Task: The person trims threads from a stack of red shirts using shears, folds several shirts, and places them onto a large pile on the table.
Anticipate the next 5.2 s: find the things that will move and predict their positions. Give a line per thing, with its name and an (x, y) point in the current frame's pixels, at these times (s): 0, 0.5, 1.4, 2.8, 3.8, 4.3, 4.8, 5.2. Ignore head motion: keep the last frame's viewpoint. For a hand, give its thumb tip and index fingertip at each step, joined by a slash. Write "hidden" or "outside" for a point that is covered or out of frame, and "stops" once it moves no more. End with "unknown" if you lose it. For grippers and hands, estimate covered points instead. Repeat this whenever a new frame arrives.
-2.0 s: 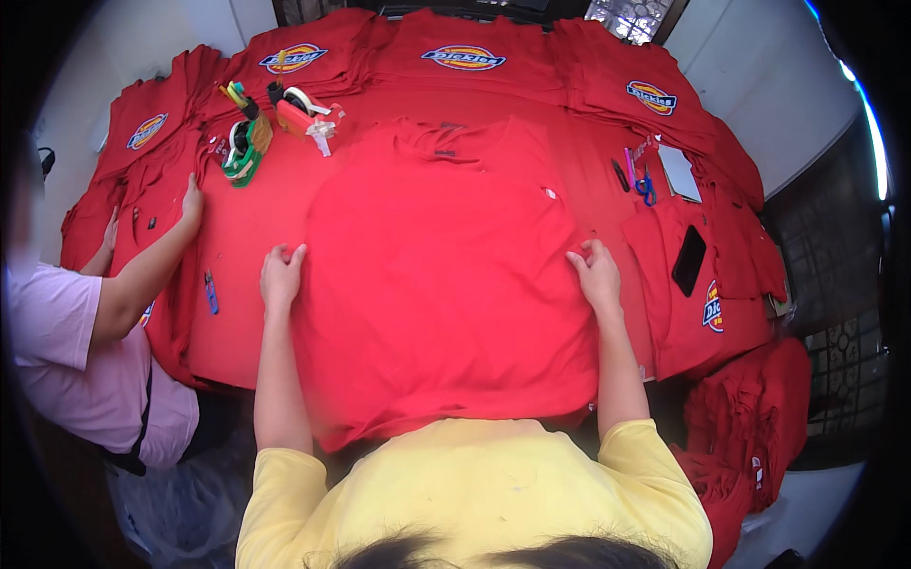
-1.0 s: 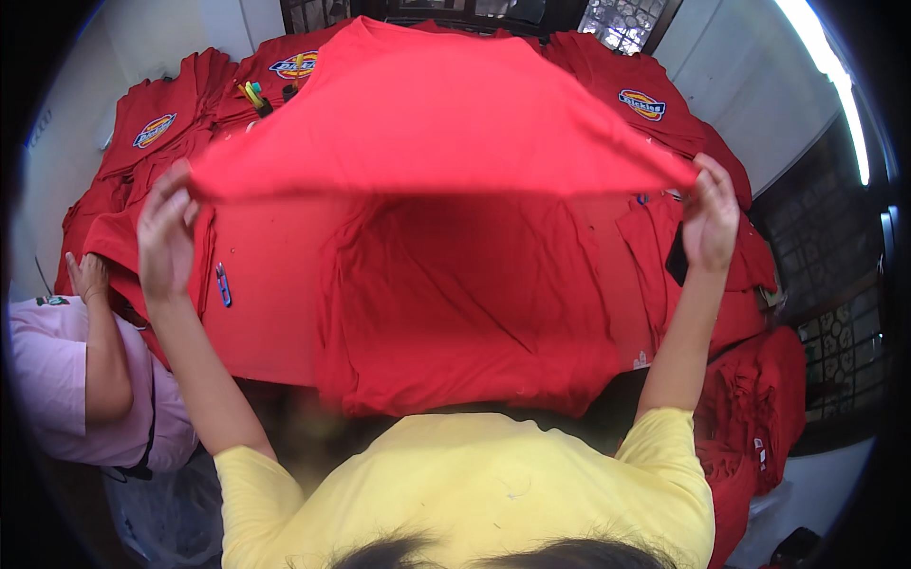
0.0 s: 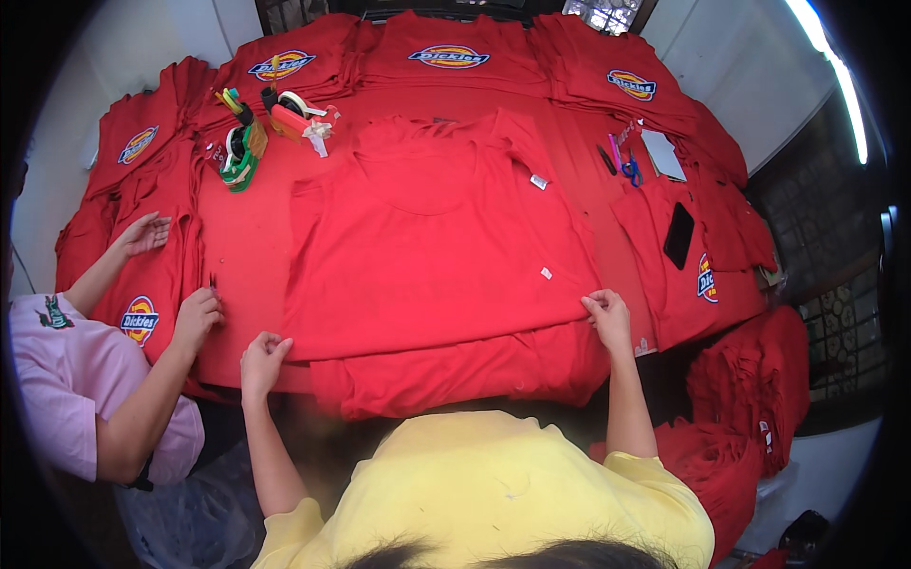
red sleeveless shirt: (434, 256) (440, 261) (441, 258) (439, 256) (551, 384) (770, 164) (732, 220) (732, 220)
left hand: (287, 345)/(277, 347) (294, 349)/(281, 353) (285, 340)/(276, 341) (287, 339)/(279, 334) (262, 210)/(280, 164) (785, 127)/(772, 117) (808, 279)/(814, 259) (803, 270)/(800, 262)
right hand: (585, 298)/(590, 301) (582, 307)/(591, 314) (586, 305)/(594, 314) (574, 306)/(594, 311) (791, 371)/(795, 365) (840, 223)/(843, 213) (779, 223)/(781, 220) (661, 160)/(658, 148)

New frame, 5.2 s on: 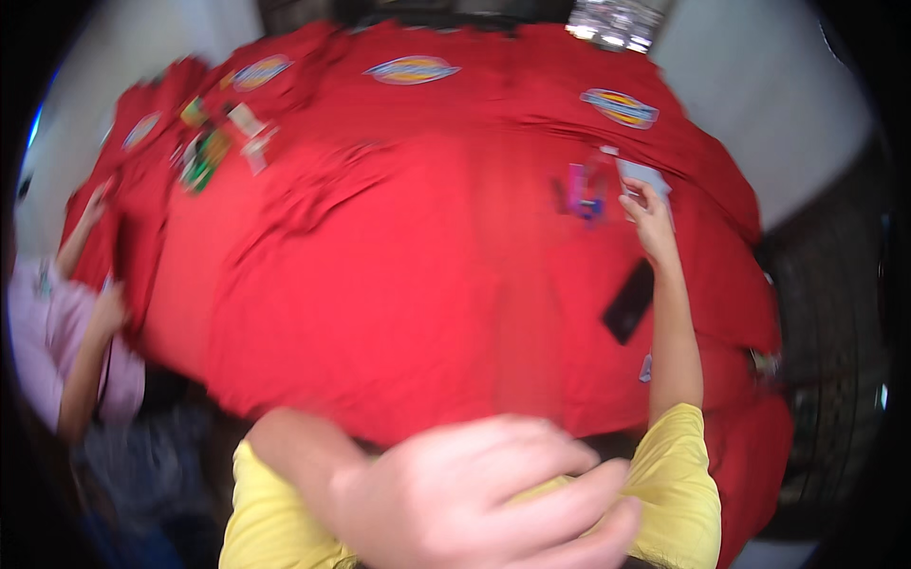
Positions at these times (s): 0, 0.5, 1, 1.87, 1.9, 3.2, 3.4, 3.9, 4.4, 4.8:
red sleeveless shirt: (363, 292) (363, 292) (374, 285) (386, 248) (382, 247) (365, 292) (373, 325) (371, 323) (352, 286) (360, 291)
left hand: (649, 540)/(631, 534) (295, 479)/(306, 475) (320, 190)/(318, 179) (316, 95)/(319, 103) (313, 95)/(316, 102) (248, 202)/(248, 192) (259, 290)/(260, 284) (262, 291)/(259, 278) (240, 175)/(233, 156) (250, 256)/(242, 248)
right hand: (624, 201)/(625, 185) (389, 216)/(384, 212) (393, 204)/(392, 206) (471, 115)/(475, 118) (471, 112)/(473, 115) (468, 189)/(467, 183) (456, 309)/(448, 301) (464, 315)/(453, 310) (441, 128)/(443, 114) (319, 136)/(318, 134)

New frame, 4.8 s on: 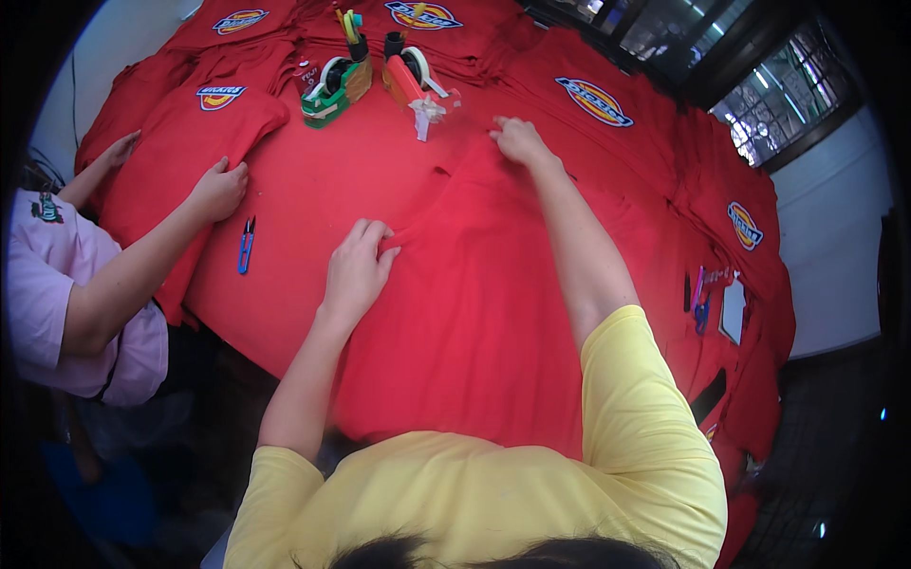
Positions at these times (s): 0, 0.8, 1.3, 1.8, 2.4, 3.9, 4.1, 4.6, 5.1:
red sleeveless shirt: (477, 313) (478, 310) (479, 306) (481, 296) (478, 293) (503, 345) (507, 344) (477, 310) (477, 310)
left hand: (394, 251)/(385, 237) (369, 247)/(374, 245) (366, 240)/(373, 237) (368, 234)/(378, 231) (365, 235)/(376, 231) (431, 351)/(433, 350) (431, 350)/(433, 348) (388, 258)/(356, 236) (260, 510)/(248, 507)
right hand: (500, 134)/(496, 129) (545, 98)/(542, 104) (559, 104)/(554, 104) (548, 106)/(544, 109) (550, 104)/(542, 108) (616, 257)/(624, 248) (614, 254)/(621, 244) (612, 186)/(608, 172) (633, 312)/(645, 306)

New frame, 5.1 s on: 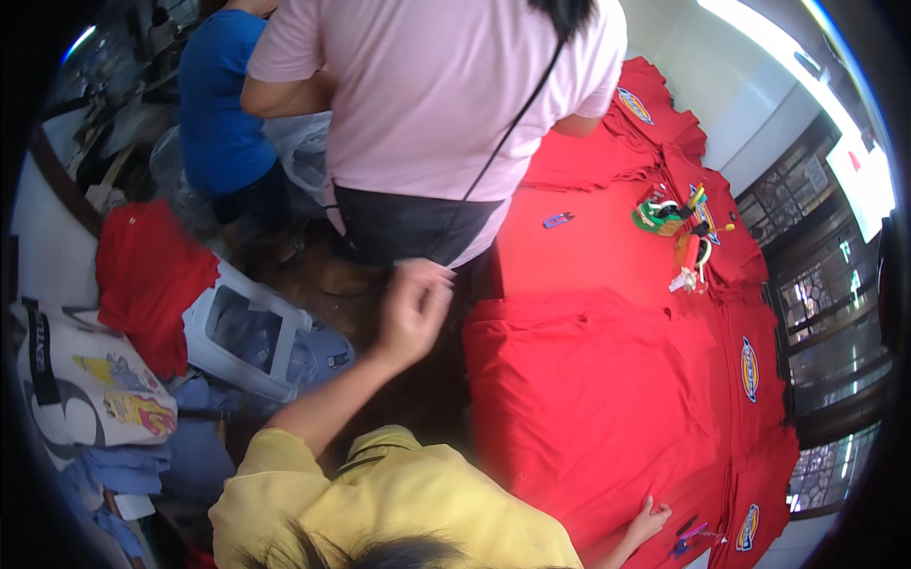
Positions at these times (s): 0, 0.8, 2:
left hand: (440, 289)/(441, 277) (369, 147)/(362, 125) (313, 377)/(304, 372)
right hand: (652, 502)/(660, 507) (657, 459)/(666, 454) (638, 449)/(645, 447)

